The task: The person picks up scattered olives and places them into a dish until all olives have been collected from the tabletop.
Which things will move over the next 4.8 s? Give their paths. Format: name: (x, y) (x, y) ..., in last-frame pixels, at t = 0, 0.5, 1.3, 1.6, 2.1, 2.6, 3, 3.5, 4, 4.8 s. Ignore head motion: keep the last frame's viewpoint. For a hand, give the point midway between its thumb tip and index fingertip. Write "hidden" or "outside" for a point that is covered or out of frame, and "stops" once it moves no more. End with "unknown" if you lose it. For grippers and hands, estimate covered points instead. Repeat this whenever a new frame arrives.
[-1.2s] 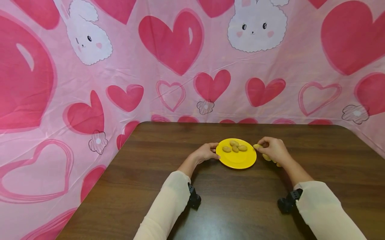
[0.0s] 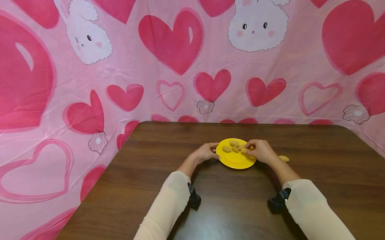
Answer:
yellow-green olive: (266, 158) (266, 158) (266, 158) (266, 158) (266, 158) (266, 158) (267, 157) (267, 156) (264, 154) (257, 153)
right hand: (246, 152) (244, 151) (246, 151) (251, 151) (263, 154) (267, 158) (269, 160) (269, 159) (268, 157) (259, 155)

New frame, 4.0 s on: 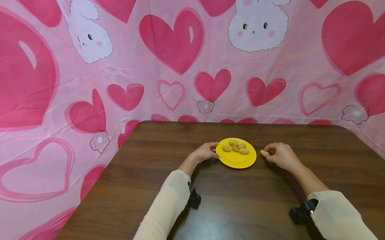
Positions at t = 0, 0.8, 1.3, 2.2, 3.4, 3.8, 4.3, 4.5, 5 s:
yellow-green olive: (264, 153) (256, 152) (250, 152) (235, 152) (230, 152) stops
right hand: (267, 156) (258, 154) (252, 153) (236, 154) (231, 153) (232, 152) (244, 150) (248, 149) (258, 147)

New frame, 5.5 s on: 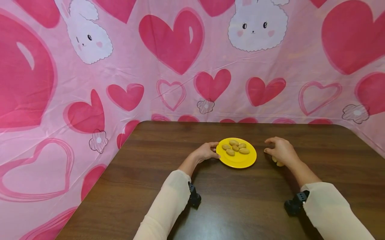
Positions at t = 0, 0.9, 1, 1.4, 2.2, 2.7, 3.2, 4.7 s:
yellow-green olive: hidden (268, 151) (267, 151) (267, 149) (260, 147) (253, 147) (245, 150) (238, 155)
right hand: (267, 147) (271, 152) (271, 153) (271, 152) (264, 149) (256, 149) (248, 152) (240, 157)

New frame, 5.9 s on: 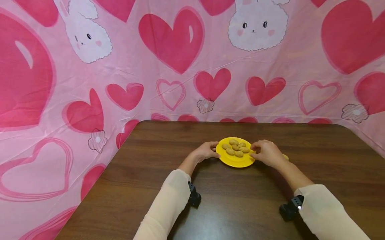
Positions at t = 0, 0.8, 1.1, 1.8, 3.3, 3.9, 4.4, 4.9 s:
yellow-green olive: (286, 157) hidden hidden (283, 156) (281, 152) (272, 149) (264, 151) (257, 152)
right hand: (252, 154) (268, 155) (276, 155) (288, 160) (285, 155) (277, 152) (269, 153) (261, 154)

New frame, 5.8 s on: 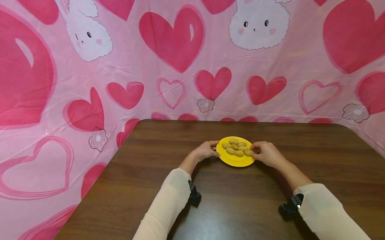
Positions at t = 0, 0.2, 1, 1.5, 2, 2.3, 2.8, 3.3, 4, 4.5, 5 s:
yellow-green olive: (280, 162) (280, 162) (280, 162) (280, 162) (280, 162) (280, 162) (280, 162) (280, 161) (281, 161) (278, 158) (270, 155)
right hand: (252, 154) (252, 154) (252, 153) (259, 153) (269, 153) (275, 154) (281, 158) (282, 161) (285, 164) (282, 161) (274, 158)

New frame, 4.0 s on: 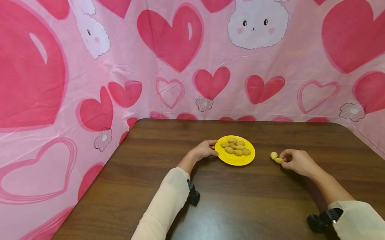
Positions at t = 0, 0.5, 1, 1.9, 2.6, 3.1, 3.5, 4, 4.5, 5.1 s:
yellow-green olive: (279, 161) (276, 158) (269, 155) (254, 154) (241, 153) (232, 154) stops
right hand: (283, 164) (280, 161) (272, 158) (257, 156) (244, 156) (234, 157) (231, 159) (232, 159) (235, 157) (246, 156)

